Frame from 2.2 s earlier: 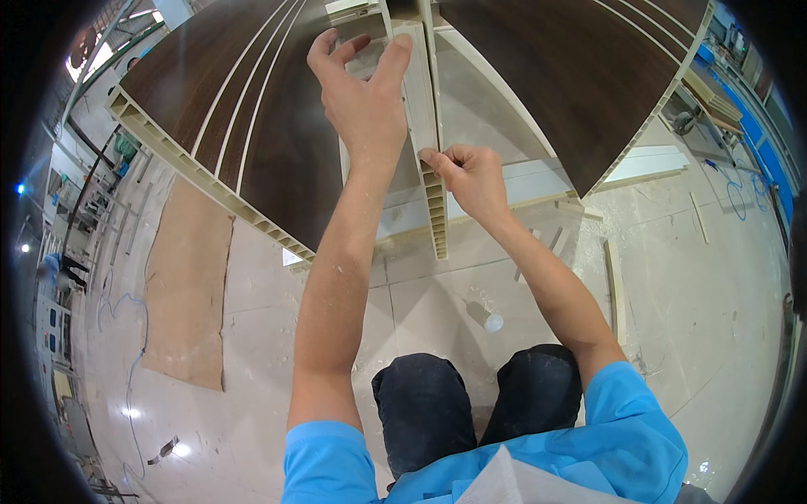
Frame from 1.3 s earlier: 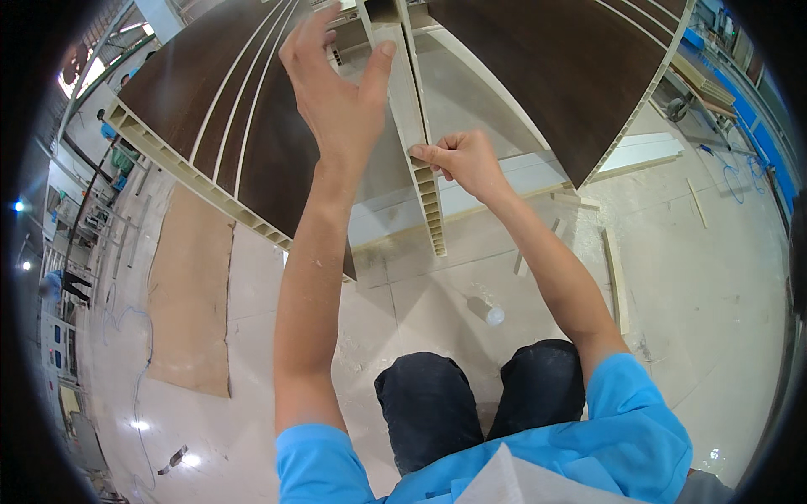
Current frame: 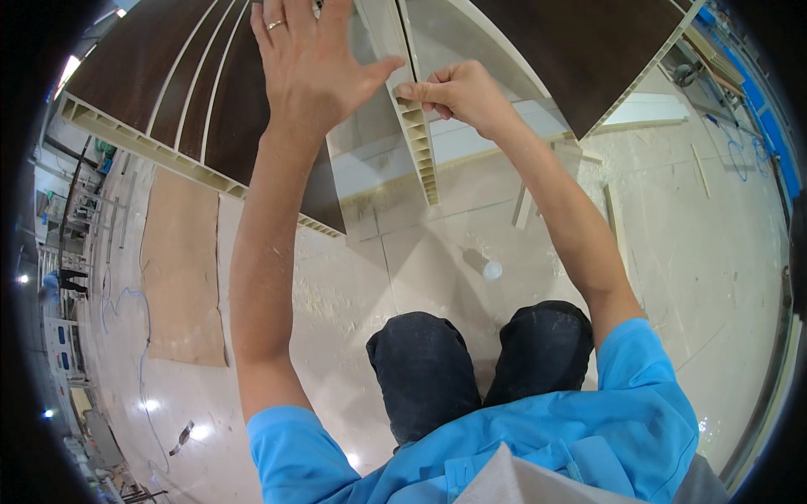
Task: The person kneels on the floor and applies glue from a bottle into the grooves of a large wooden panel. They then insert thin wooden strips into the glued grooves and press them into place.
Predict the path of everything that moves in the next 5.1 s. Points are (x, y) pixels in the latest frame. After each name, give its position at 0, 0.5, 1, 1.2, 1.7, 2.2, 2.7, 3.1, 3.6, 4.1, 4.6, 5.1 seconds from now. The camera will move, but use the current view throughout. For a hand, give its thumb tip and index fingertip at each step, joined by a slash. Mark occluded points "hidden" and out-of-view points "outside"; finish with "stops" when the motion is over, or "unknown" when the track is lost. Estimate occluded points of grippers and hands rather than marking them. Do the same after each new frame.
white plastic glue bottle: (492, 270) (492, 270) (489, 267) (501, 231) (540, 50) (508, 9) outside outside outside hidden hidden (569, 50)
left hand: (376, 55)/outside (375, 43)/outside (379, 50)/outside (386, 51)/outside (398, 52)/outside (396, 51)/outside (401, 51)/outside (400, 50)/outside (399, 51)/outside (399, 52)/outside (391, 53)/outside (391, 55)/outside
right hand: (396, 94)/(430, 109) (477, 195)/(476, 171) (482, 280)/(488, 254) (486, 241)/(497, 219) (515, 81)/(523, 26) (515, 50)/outside (502, 34)/outside outside outside outside outside (524, 72)/(541, 22)

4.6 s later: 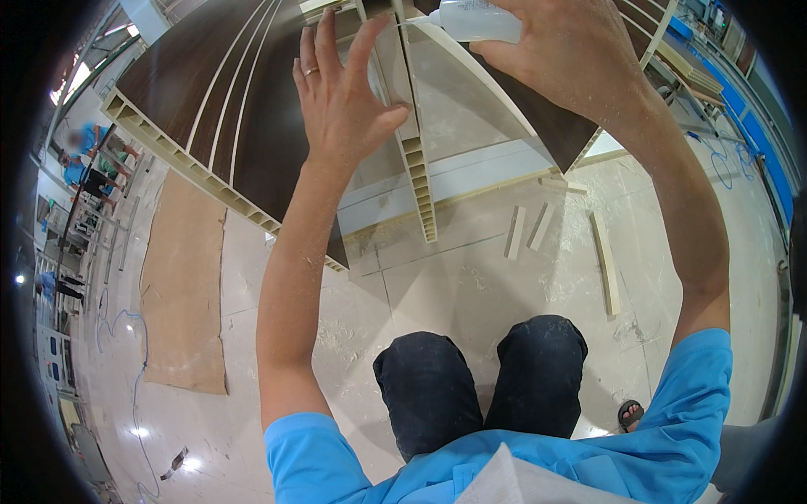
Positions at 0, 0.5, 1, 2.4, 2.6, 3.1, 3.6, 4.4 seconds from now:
white plastic glue bottle: (478, 20) (527, 98) (496, 163) (479, 135) (478, 133) (479, 125) (476, 133) (507, 192)
right hand: (482, 26)/outside (505, 116)/(517, 73) (484, 176)/(492, 139) (481, 151)/(471, 111) (480, 147)/(470, 108) (482, 140)/(471, 102) (480, 148)/(469, 108) (495, 203)/(507, 176)

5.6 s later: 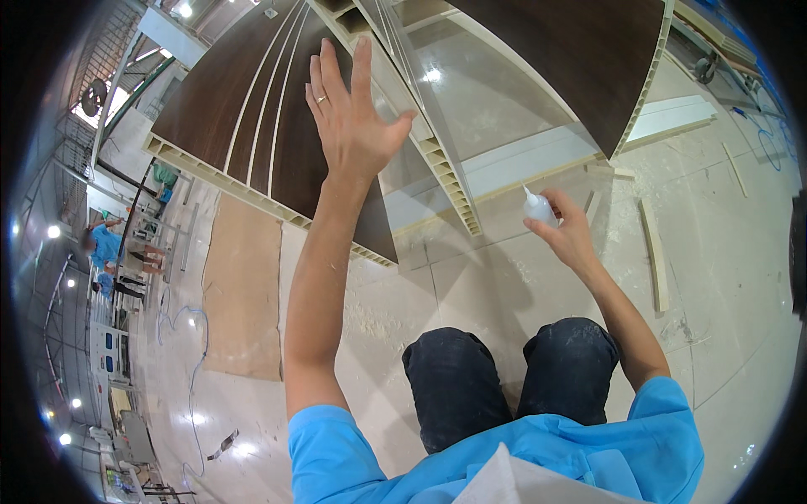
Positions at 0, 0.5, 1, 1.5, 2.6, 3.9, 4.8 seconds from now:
white plastic glue bottle: (540, 210) (538, 215) (540, 242) (530, 286) (525, 301) stops
left hand: (410, 109)/(366, 37) (412, 108)/(374, 39) (396, 121)/(321, 73) (361, 114)/(328, 98) (348, 112)/(328, 101) (319, 88)/(321, 86) (317, 90)/(321, 94)
right hand: (529, 221)/(540, 197) (529, 227)/(541, 202) (532, 253)/(543, 229) (527, 298)/(532, 275) (524, 313)/(529, 288) stops

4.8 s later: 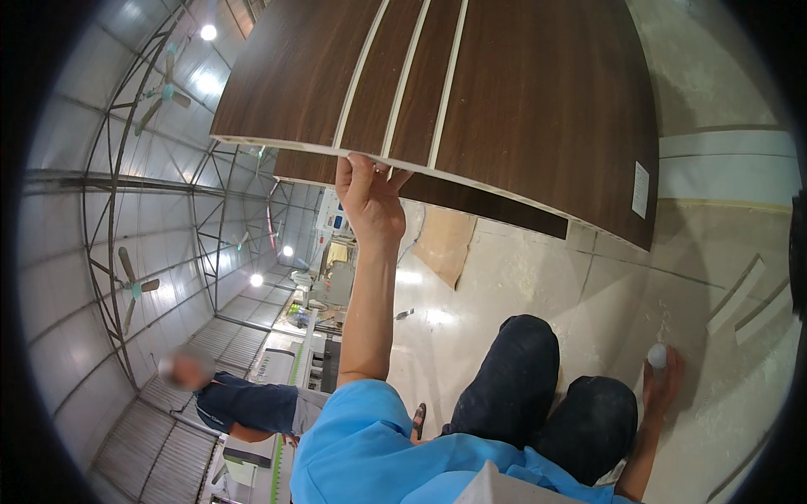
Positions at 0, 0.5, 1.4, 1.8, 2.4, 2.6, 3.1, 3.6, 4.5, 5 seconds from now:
white plastic glue bottle: (657, 357) (663, 351) (676, 352) (678, 363) (679, 368) (687, 361) (679, 317) (567, 288) (366, 254) (254, 196)
left hand: (346, 157)/(365, 145) (369, 142)/(380, 138) (412, 156)/(347, 145) (400, 148)/(342, 138) (402, 131)/(352, 122) (420, 133)/(360, 117) (447, 150)/(359, 122) (442, 152)/(348, 133) (452, 153)/(369, 129) (455, 152)/(377, 127)
right hand: (650, 365)/(669, 348) (654, 356)/(675, 341) (663, 358)/(685, 341) (663, 366)/(685, 353) (663, 370)/(689, 358) (669, 361)/(698, 349) (648, 319)/(700, 288) (540, 302)/(589, 255) (407, 259)/(313, 204) (271, 214)/(223, 174)

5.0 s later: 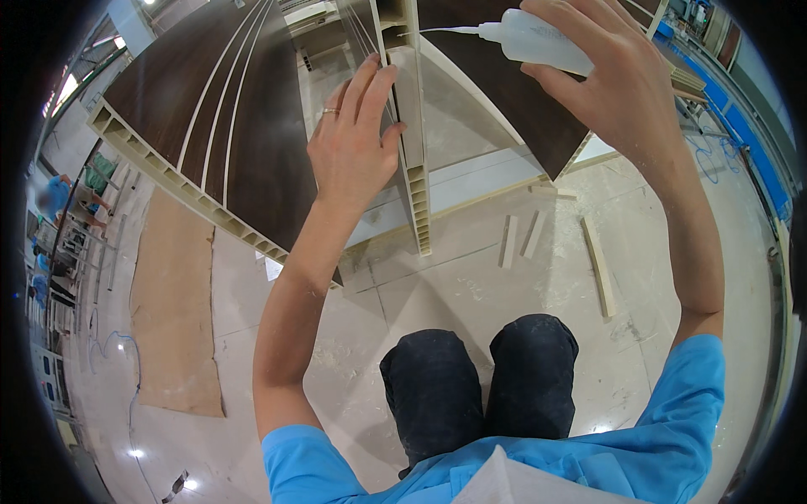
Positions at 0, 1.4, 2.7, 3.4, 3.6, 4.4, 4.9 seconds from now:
white plastic glue bottle: (542, 42) (462, 5) (517, 35) (532, 174) (512, 182) (492, 148) (487, 134)
left hand: (396, 127)/(394, 69) (400, 125)/(407, 67) (399, 124)/(403, 67) (398, 118)/(397, 59) (401, 118)/(402, 51) (393, 122)/(391, 45) (397, 120)/(393, 43)
right hand: (550, 59)/(537, 14) outside (517, 17)/outside (520, 190)/(530, 150) (508, 198)/(510, 161) (505, 158)/(481, 131) (512, 136)/(488, 117)

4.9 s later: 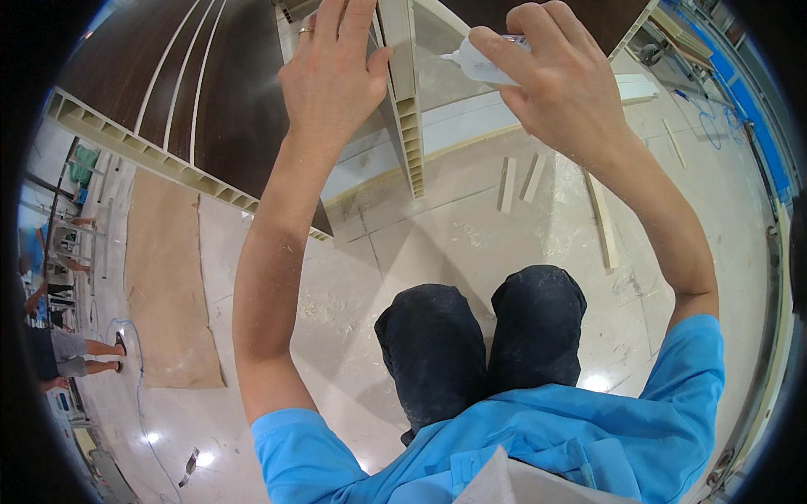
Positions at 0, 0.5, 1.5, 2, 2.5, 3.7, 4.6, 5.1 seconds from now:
white plastic glue bottle: (489, 58) (489, 41) outside outside (602, 84) (565, 256) (461, 220) (469, 254)
short pale wooden strip: (507, 184) (507, 184) (507, 184) (507, 184) (507, 184) (489, 224) (143, 168) (178, 158)
left hand: (382, 48)/outside (380, 45)/outside (383, 49)/outside (380, 50)/outside (384, 54)/outside (483, 232)/(477, 223) (108, 153)/(106, 124) (150, 129)/(134, 111)
right hand: (519, 62)/(491, 38) (519, 36)/(493, 15) outside outside (580, 95)/(604, 58) (556, 260)/(567, 246) (452, 239)/(465, 206) (455, 274)/(473, 241)

